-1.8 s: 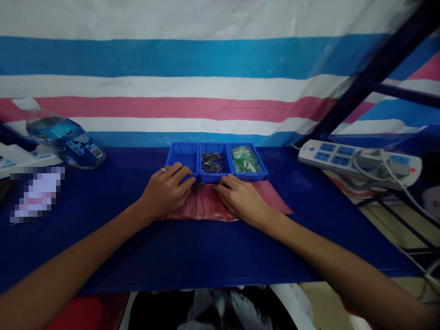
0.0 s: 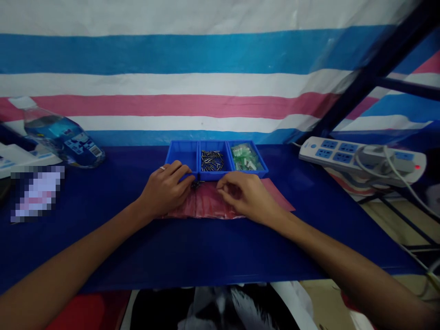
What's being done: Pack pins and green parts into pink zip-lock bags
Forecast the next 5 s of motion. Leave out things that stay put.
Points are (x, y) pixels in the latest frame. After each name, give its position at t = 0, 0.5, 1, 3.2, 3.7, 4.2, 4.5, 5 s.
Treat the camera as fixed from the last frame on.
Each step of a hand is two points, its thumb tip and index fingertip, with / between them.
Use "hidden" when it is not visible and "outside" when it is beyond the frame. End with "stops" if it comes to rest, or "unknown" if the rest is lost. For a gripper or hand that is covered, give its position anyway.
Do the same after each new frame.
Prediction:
right hand: (221, 190)/(220, 193) (235, 184)/(234, 187) (245, 186)/(243, 189) (210, 182)/(203, 178) (210, 185)/(196, 185) (200, 191)/(195, 191) (217, 174)/(212, 172) (207, 188)/(200, 187)

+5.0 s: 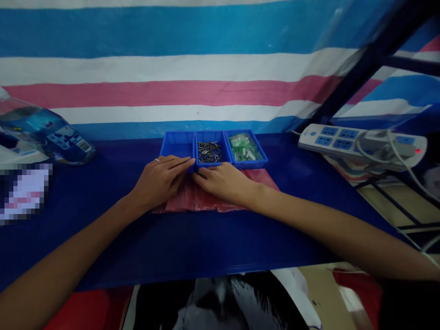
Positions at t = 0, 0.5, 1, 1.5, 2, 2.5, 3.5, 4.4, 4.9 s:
left hand: (186, 172)/(197, 161) (188, 173)/(197, 162) (189, 173)/(196, 163) (187, 174)/(196, 163) (188, 174)/(196, 162) (184, 171)/(192, 162) (180, 173)/(191, 162) (179, 174)/(186, 175) (181, 176)/(188, 176)
right hand: (206, 180)/(198, 180) (216, 180)/(214, 184) (209, 176)/(196, 175) (203, 184)/(202, 185) (224, 139)/(218, 132) (204, 168)/(207, 172) (199, 168)/(190, 165) (217, 150)/(213, 148) (227, 165)/(218, 163)

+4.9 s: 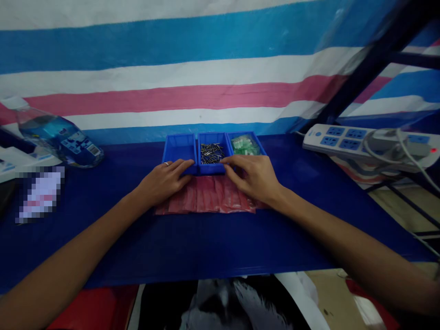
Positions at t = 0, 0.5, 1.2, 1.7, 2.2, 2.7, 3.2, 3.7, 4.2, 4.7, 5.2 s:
row of pink zip-lock bags: (212, 194) (212, 194) (212, 197) (215, 200) (218, 202) (217, 203) (216, 207) (216, 201) (216, 204) (218, 200) (218, 200)
left hand: (183, 178)/(190, 178) (187, 175)/(191, 173) (196, 184)/(202, 176) (213, 222)/(219, 203) (215, 217)/(218, 204) (205, 225)/(211, 203) (207, 219)/(212, 200) (205, 217)/(211, 197) (206, 216)/(208, 198) (196, 172)/(197, 150) (204, 171)/(208, 161)
right hand: (228, 167)/(220, 165) (224, 176)/(217, 175) (212, 181)/(211, 179) (229, 177)/(220, 175) (232, 214)/(229, 198) (254, 219)/(238, 196) (216, 186)/(210, 184) (222, 154)/(216, 148) (215, 188)/(210, 190) (232, 159)/(222, 154) (236, 167)/(230, 162)

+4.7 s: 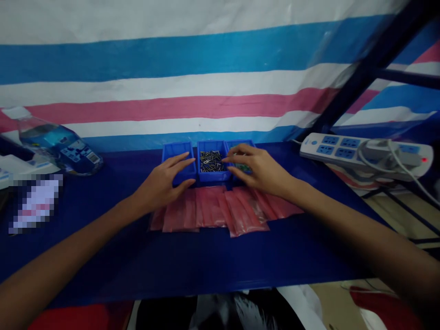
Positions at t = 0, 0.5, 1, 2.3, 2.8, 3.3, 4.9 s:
row of pink zip-lock bags: (217, 209) (217, 209) (218, 203) (201, 209) stops
pink zip-lock bag with parts: hidden hidden (275, 193) (268, 204) (262, 199) (207, 211) (206, 180)
left hand: (195, 181)/(196, 159) (203, 180)/(207, 170) (210, 222)/(218, 203) (200, 183)/(204, 171) (201, 182)/(205, 174) (208, 202)/(214, 160) (189, 181)/(187, 170)
right hand: (230, 168)/(221, 163) (235, 176)/(228, 171) (248, 219)/(231, 203) (231, 179)/(224, 176) (253, 197)/(265, 203) (213, 202)/(220, 211) (237, 176)/(239, 177)

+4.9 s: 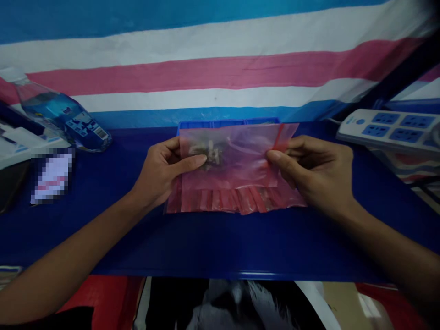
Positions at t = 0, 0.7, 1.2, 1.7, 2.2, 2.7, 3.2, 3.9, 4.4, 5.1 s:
pink zip-lock bag with parts: (234, 158) (232, 159) (237, 129) (253, 180) (232, 182) (196, 141) stops
pink zip-lock bag with parts: hidden hidden hidden hidden hidden hidden hidden (273, 189) (277, 181) (229, 155)
left hand: (207, 159)/(204, 146) (206, 165)/(196, 156) (179, 166)/(158, 159) (214, 166)/(202, 156) (217, 171)/(214, 150) (184, 126)/(180, 99) (200, 164)/(203, 151) (206, 168)/(211, 147) (209, 180)/(225, 173) (216, 174)/(211, 157)
right hand: (268, 156)/(272, 157) (277, 161)/(281, 152) (279, 178)/(284, 179) (277, 175)/(266, 188) (255, 184)/(244, 158) (257, 183)/(243, 170) (255, 194)/(235, 194) (266, 178)/(264, 175) (279, 178)/(292, 192) (282, 166)/(280, 168)

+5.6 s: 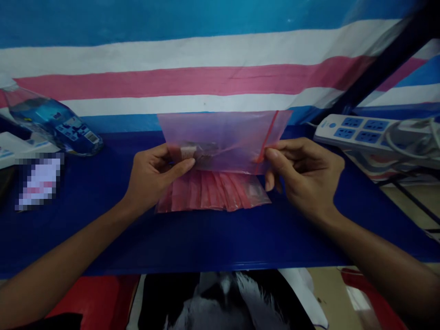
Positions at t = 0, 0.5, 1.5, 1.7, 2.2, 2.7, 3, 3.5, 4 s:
pink zip-lock bag with parts: (221, 143) (214, 152) (215, 184) (212, 179) (202, 157) (187, 139) (185, 146) stops
left hand: (195, 163)/(193, 159) (181, 171)/(188, 163) (212, 188)/(207, 162) (202, 170)/(204, 159) (178, 139)/(187, 131) (178, 145)/(164, 121) (170, 139)/(165, 118) (190, 166)/(194, 151) (191, 165)/(194, 152)
right hand: (269, 157)/(269, 152) (260, 179)/(255, 164) (268, 174)/(238, 183) (238, 189)/(225, 181) (239, 190)/(226, 159) (244, 189)/(232, 151) (241, 187)/(228, 162) (243, 186)/(229, 183) (243, 189)/(229, 187)

